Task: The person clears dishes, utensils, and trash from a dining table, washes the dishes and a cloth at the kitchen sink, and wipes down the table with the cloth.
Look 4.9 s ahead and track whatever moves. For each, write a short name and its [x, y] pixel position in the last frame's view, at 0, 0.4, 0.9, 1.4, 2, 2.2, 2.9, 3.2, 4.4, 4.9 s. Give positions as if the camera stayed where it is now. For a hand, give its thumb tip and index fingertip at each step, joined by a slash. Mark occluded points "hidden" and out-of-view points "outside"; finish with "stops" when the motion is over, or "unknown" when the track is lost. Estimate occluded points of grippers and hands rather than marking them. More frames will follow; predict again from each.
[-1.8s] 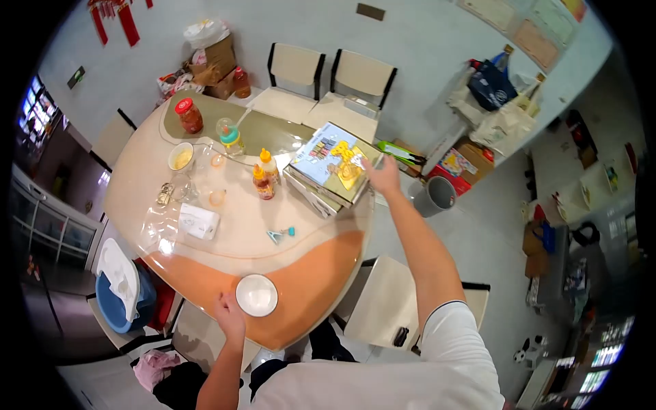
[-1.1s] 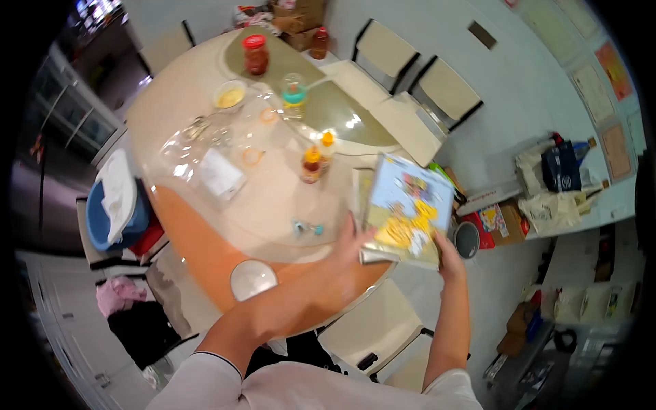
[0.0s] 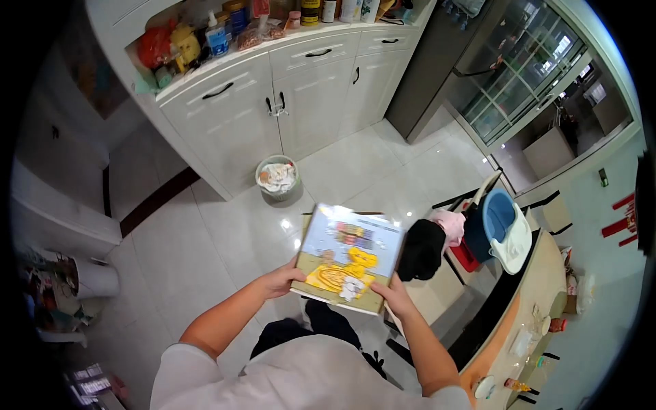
stack of picture books: [348, 256] [278, 188] [271, 161] hidden hidden hidden [267, 166] stops
empty white bowl: [485, 387] [485, 387] [485, 387] [485, 387] [485, 387] [485, 387] [485, 387] [485, 387] [485, 387] [496, 350]
light blue clothespin: [491, 376] [491, 376] [491, 376] [491, 376] [491, 376] [491, 376] [491, 376] [491, 375] [471, 386] [472, 385]
left hand: [307, 277]/[315, 258] [259, 201]/[266, 202] [263, 173]/[261, 178] [289, 163]/[285, 162] [429, 338]/[430, 335] [458, 352]/[455, 350] [475, 353]/[474, 351] [419, 326]/[415, 323] [441, 317]/[436, 316] [396, 233]/[392, 234]
right hand: [370, 285]/[374, 268] [292, 188]/[299, 188] [276, 168]/[290, 165] [345, 224]/[354, 229] [412, 405]/[410, 404] outside [493, 387]/[494, 391] [493, 376]/[497, 379] [478, 387]/[477, 390] [489, 356]/[488, 355]

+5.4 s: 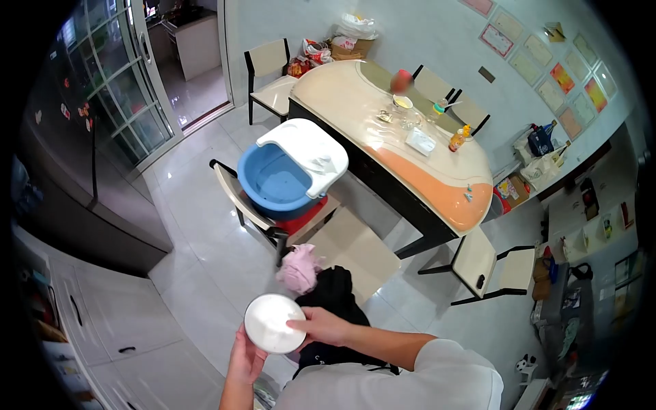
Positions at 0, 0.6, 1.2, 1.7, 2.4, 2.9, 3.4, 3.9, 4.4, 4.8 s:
empty white bowl: [275, 323] [117, 221] [145, 88] [169, 47] [154, 32] [138, 32] [126, 37] [126, 36] [123, 44] [124, 39]
crumpled white tissue: [316, 156] [315, 153] [265, 118] [223, 40] [183, 28] [163, 23] [151, 23] [151, 21] [151, 21] [148, 26]
left hand: [236, 330]/[254, 316] [99, 213]/[115, 210] [137, 79]/[149, 82] [162, 44]/[171, 46] [149, 32]/[152, 33] [135, 31]/[136, 33] [123, 36]/[125, 36] [125, 34]/[127, 35] [121, 43]/[122, 45] [134, 28]/[135, 30]
right hand: [289, 317]/[283, 317] [302, 151]/[316, 145] [263, 104]/[264, 106] [220, 33]/[219, 34] [181, 23]/[179, 25] [161, 19]/[160, 20] [150, 20]/[149, 21] [150, 18]/[150, 19] [152, 17]/[151, 19] [148, 21]/[147, 23]

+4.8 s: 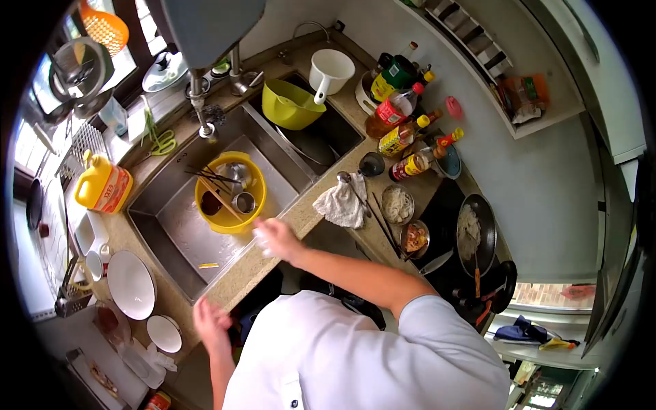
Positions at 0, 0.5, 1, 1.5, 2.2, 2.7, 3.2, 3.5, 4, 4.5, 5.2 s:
crumpled white tissue: [264, 241] [192, 315] [186, 319] stops
white dishcloth: [341, 202] [343, 196] [295, 181] [221, 171] [223, 161] [223, 161] [217, 167] [219, 165] [213, 166] [217, 165] [216, 157]
left hand: [201, 307]/[203, 300] [199, 317]/[189, 303] [217, 314]/[201, 300] [196, 153]/[224, 146] [217, 145]/[225, 143] [216, 152]/[218, 150] [206, 148]/[211, 147] [214, 149]/[218, 152] [209, 151]/[215, 148] [209, 144]/[218, 142] [216, 130]/[216, 137]
right hand: [259, 222]/[258, 233] [329, 216]/[325, 205] [307, 168]/[305, 161] [247, 100]/[245, 86] [218, 138]/[213, 142] [219, 130]/[212, 137] [213, 155]/[213, 153] [214, 148]/[221, 150] [199, 159]/[205, 154] [213, 156]/[214, 149] [236, 86]/[262, 80]

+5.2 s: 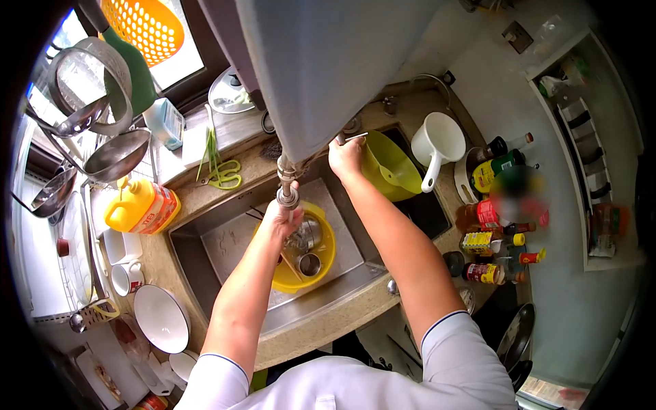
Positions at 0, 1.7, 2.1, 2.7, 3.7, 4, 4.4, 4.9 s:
white dishcloth: [288, 213] [366, 250] [344, 262] outside outside outside outside outside
metal faucet lever: [353, 137] [382, 170] hidden hidden hidden hidden hidden hidden
left hand: [297, 187]/[294, 193] [236, 287]/[251, 292] [259, 299]/[250, 269] outside/[499, 404] unknown
right hand: [330, 135]/[363, 134] [359, 224]/[359, 242] [316, 263]/[315, 252] outside outside outside outside outside

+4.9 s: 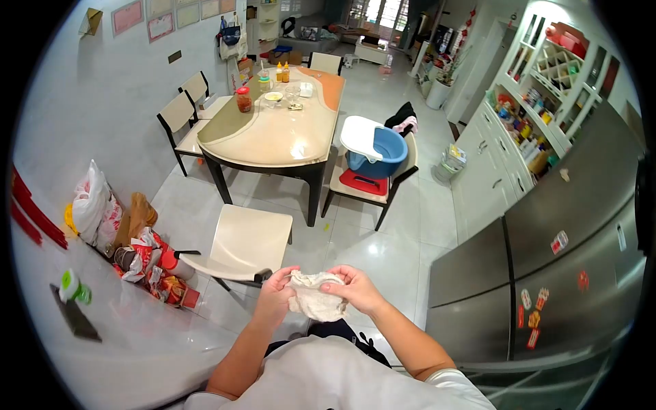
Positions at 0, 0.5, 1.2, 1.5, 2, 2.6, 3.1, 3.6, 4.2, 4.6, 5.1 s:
white dishcloth: [316, 294] [320, 145] [319, 124] [326, 107] [335, 87] [330, 81] [322, 104] [323, 92] [327, 77] [311, 95] [322, 98]
white tissue pack: [306, 89] [306, 89] [306, 89] [306, 89] [306, 89] [306, 89] [306, 89] [306, 89] [279, 108] [300, 84] [291, 98]
left hand: [297, 292]/[299, 268] [310, 146]/[303, 141] [287, 134]/[283, 133] [290, 123]/[286, 121] [301, 118]/[297, 115] [302, 117]/[297, 115] [308, 102]/[304, 97] [310, 89]/[307, 83] [285, 105]/[281, 101] [301, 80]/[302, 73] [293, 93]/[294, 86]
right hand: [323, 287]/[323, 276] [327, 137]/[329, 129] [306, 126]/[315, 122] [314, 109]/[322, 105] [330, 86]/[334, 85] [325, 82]/[324, 81] [318, 105]/[315, 104] [323, 95]/[323, 90] [324, 78]/[324, 77] [311, 99]/[308, 94] [319, 104]/[317, 99]

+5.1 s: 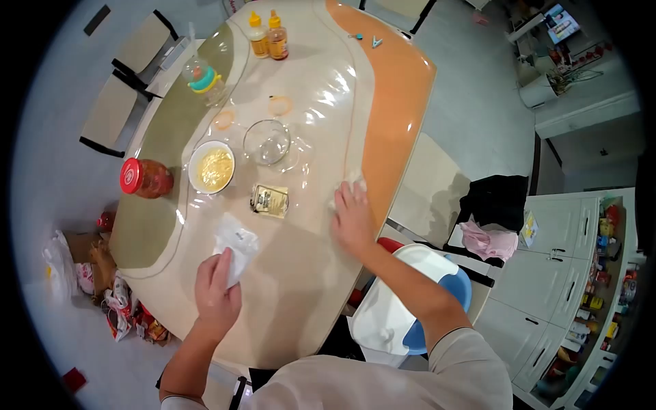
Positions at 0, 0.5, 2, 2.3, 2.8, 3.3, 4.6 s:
white dishcloth: [351, 195] [278, 295] [291, 130] [293, 129] [272, 161] [280, 148] [255, 212]
white tissue pack: [235, 246] [327, 212] [327, 212] [327, 212] [327, 212] [327, 212] [304, 121]
clear glass cup: [266, 142] [266, 142] [282, 74] [256, 82] [309, 80] [302, 82] [302, 82]
left hand: [228, 279]/[228, 249] [322, 181]/[293, 137] [287, 90]/[278, 55] [267, 96]/[253, 60] [318, 93]/[306, 61] [268, 217]/[270, 197] [292, 130]/[278, 113]
right hand: [334, 220]/[332, 197] [282, 308]/[265, 293] [303, 142]/[292, 124] [301, 150]/[286, 132] [283, 184]/[267, 165] [289, 171]/[273, 157] [257, 236]/[248, 218]

